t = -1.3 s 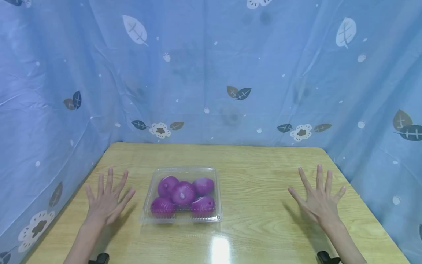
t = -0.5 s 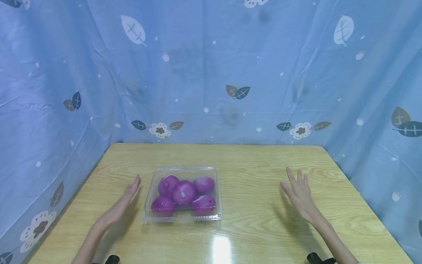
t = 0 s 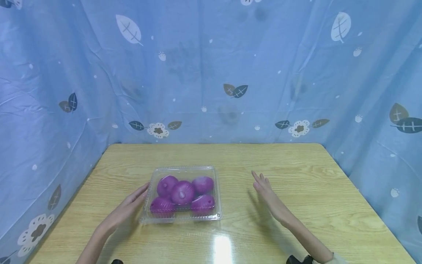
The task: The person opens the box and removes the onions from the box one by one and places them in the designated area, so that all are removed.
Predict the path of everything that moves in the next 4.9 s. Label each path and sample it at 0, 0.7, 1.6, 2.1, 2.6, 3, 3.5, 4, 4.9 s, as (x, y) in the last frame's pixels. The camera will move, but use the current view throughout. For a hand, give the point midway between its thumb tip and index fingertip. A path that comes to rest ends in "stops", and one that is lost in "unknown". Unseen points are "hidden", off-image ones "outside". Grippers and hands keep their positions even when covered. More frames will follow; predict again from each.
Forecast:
left hand: (146, 189) (147, 190) (147, 195) (147, 202) (149, 209) (149, 212) (148, 213) (147, 204) (149, 205)
right hand: (256, 177) (217, 192) (215, 202) (215, 203) (215, 204) (216, 206) (217, 206) (217, 207) (218, 204)

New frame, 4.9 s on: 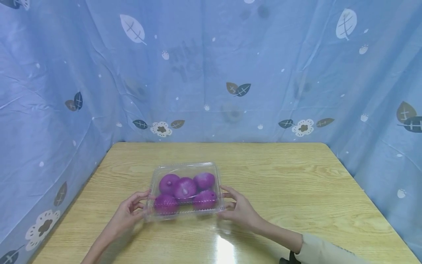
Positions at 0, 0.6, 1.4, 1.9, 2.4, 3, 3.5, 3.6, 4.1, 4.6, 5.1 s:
clear plastic hinged box: (185, 191) (184, 189) (185, 189) (183, 186) (183, 183) (184, 176) (185, 182) stops
right hand: (220, 202) (223, 201) (221, 206) (219, 173) (218, 152) (214, 125) (215, 128) (216, 133) (217, 147) (218, 150) (220, 153)

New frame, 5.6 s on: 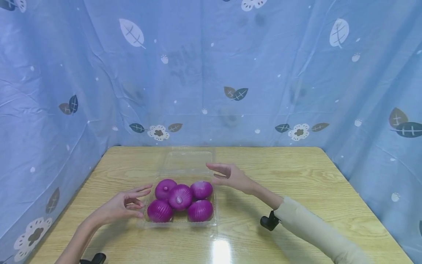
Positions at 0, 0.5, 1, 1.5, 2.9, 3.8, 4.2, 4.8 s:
purple onion: (181, 197) (181, 197) (181, 197) (181, 198) (201, 195) (232, 204) (244, 201) (257, 203)
right hand: (211, 175) (206, 191) (195, 190) (181, 192) (188, 193) (223, 202) (238, 201) (250, 202)

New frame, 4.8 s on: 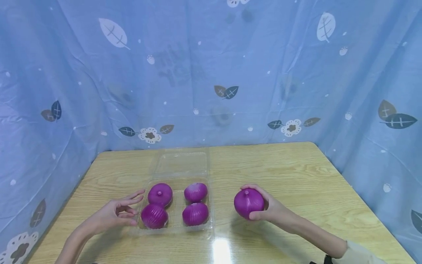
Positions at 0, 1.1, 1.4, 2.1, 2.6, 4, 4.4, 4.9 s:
purple onion: (249, 204) (241, 187) (237, 174) (228, 160) (227, 162) (222, 159) stops
right hand: (245, 202) (239, 189) (235, 176) (228, 160) (228, 163) (225, 158) stops

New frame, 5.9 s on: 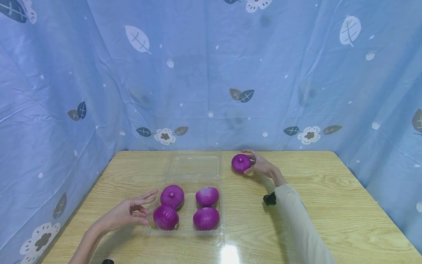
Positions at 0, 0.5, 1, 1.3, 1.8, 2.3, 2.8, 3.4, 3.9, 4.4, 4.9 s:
purple onion: (207, 197) (207, 197) (207, 197) (207, 197) (207, 197) (207, 197) (207, 197) (207, 197) (206, 196) (205, 191) (209, 188)
right hand: (244, 164) (242, 162) (243, 161) (247, 160) (255, 153) (241, 166) (224, 193) (209, 196) (206, 202) (203, 196) (203, 188)

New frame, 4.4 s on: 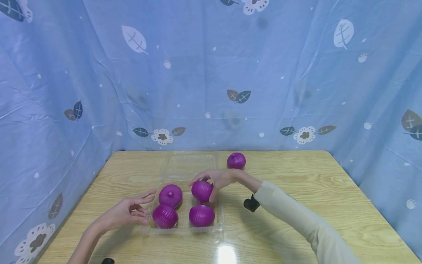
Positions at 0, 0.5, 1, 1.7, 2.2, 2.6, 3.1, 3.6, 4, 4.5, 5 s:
purple onion: (202, 191) (207, 187) (215, 187) (236, 214) (256, 221) (273, 207) (277, 191) (278, 169) (269, 162) (267, 162) (265, 161)
right hand: (200, 196) (200, 188) (210, 189) (236, 220) (258, 228) (275, 214) (279, 196) (278, 171) (269, 161) stops

